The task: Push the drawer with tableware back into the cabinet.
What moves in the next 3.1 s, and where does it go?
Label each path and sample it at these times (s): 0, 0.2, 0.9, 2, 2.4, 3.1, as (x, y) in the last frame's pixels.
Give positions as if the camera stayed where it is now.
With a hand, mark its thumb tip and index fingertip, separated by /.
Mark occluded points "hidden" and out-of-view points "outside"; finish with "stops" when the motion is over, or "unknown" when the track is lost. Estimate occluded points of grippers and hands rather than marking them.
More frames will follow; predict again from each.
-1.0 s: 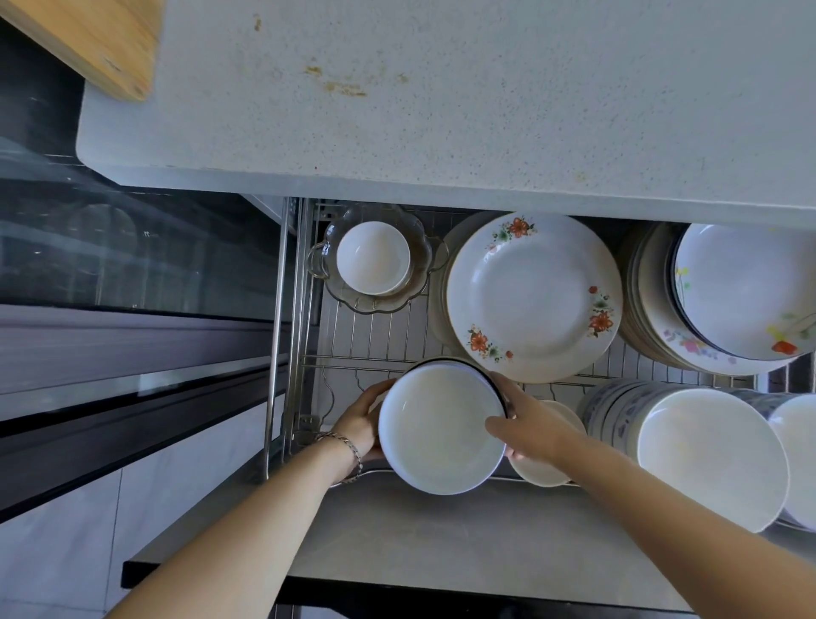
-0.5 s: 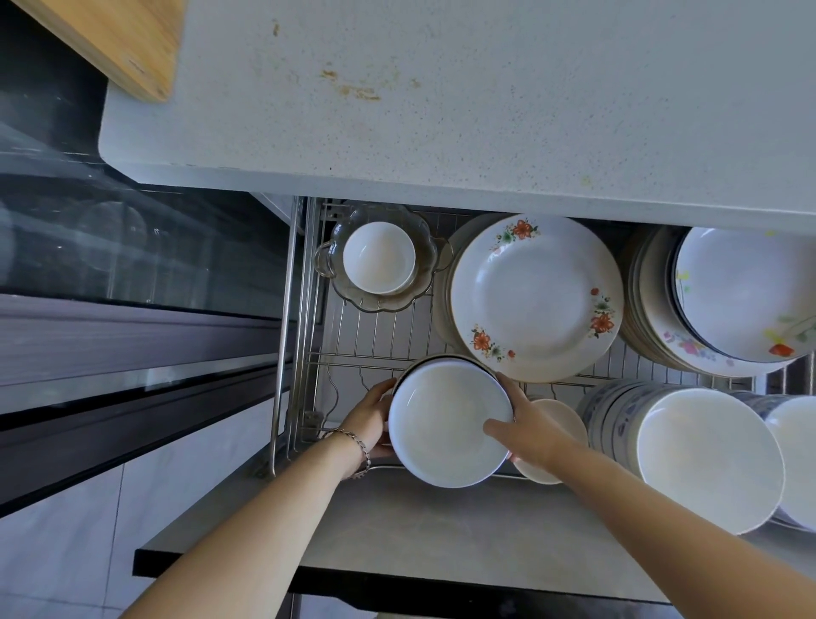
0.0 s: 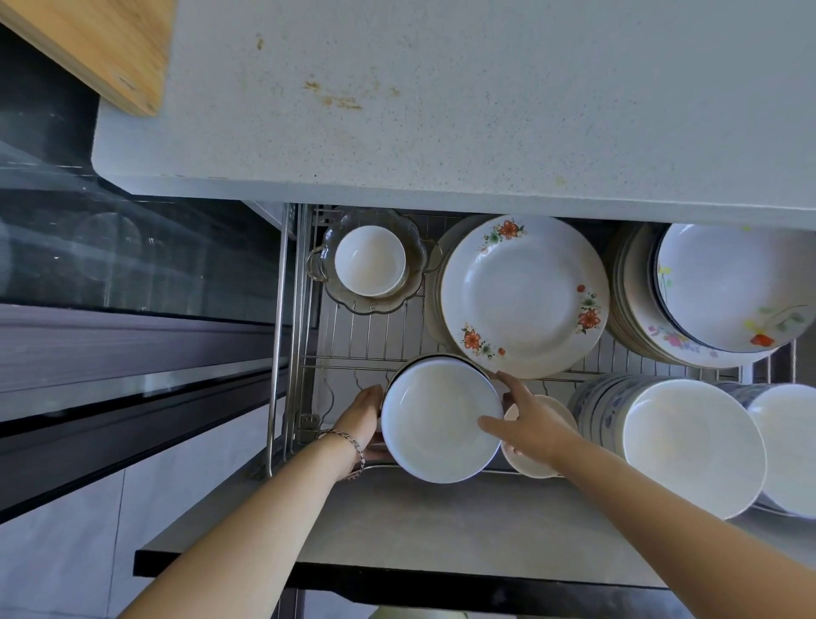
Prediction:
white bowl with pale blue rim: (441, 420) (466, 424) (466, 424) (466, 424) (466, 424) hidden
wire-rack tableware drawer: (523, 406) (523, 406) (582, 427) (603, 371) (580, 304) (603, 249)
left hand: (388, 393)/(396, 403) (336, 384)/(345, 376) (568, 615)/outside (557, 490)/(541, 470) (551, 360)/(546, 367) (571, 255)/(536, 224)
right hand: (477, 417)/(492, 369) (517, 417)/(527, 378) (774, 599)/outside (782, 494)/(775, 499) (784, 373)/(760, 374) (774, 266)/(766, 229)

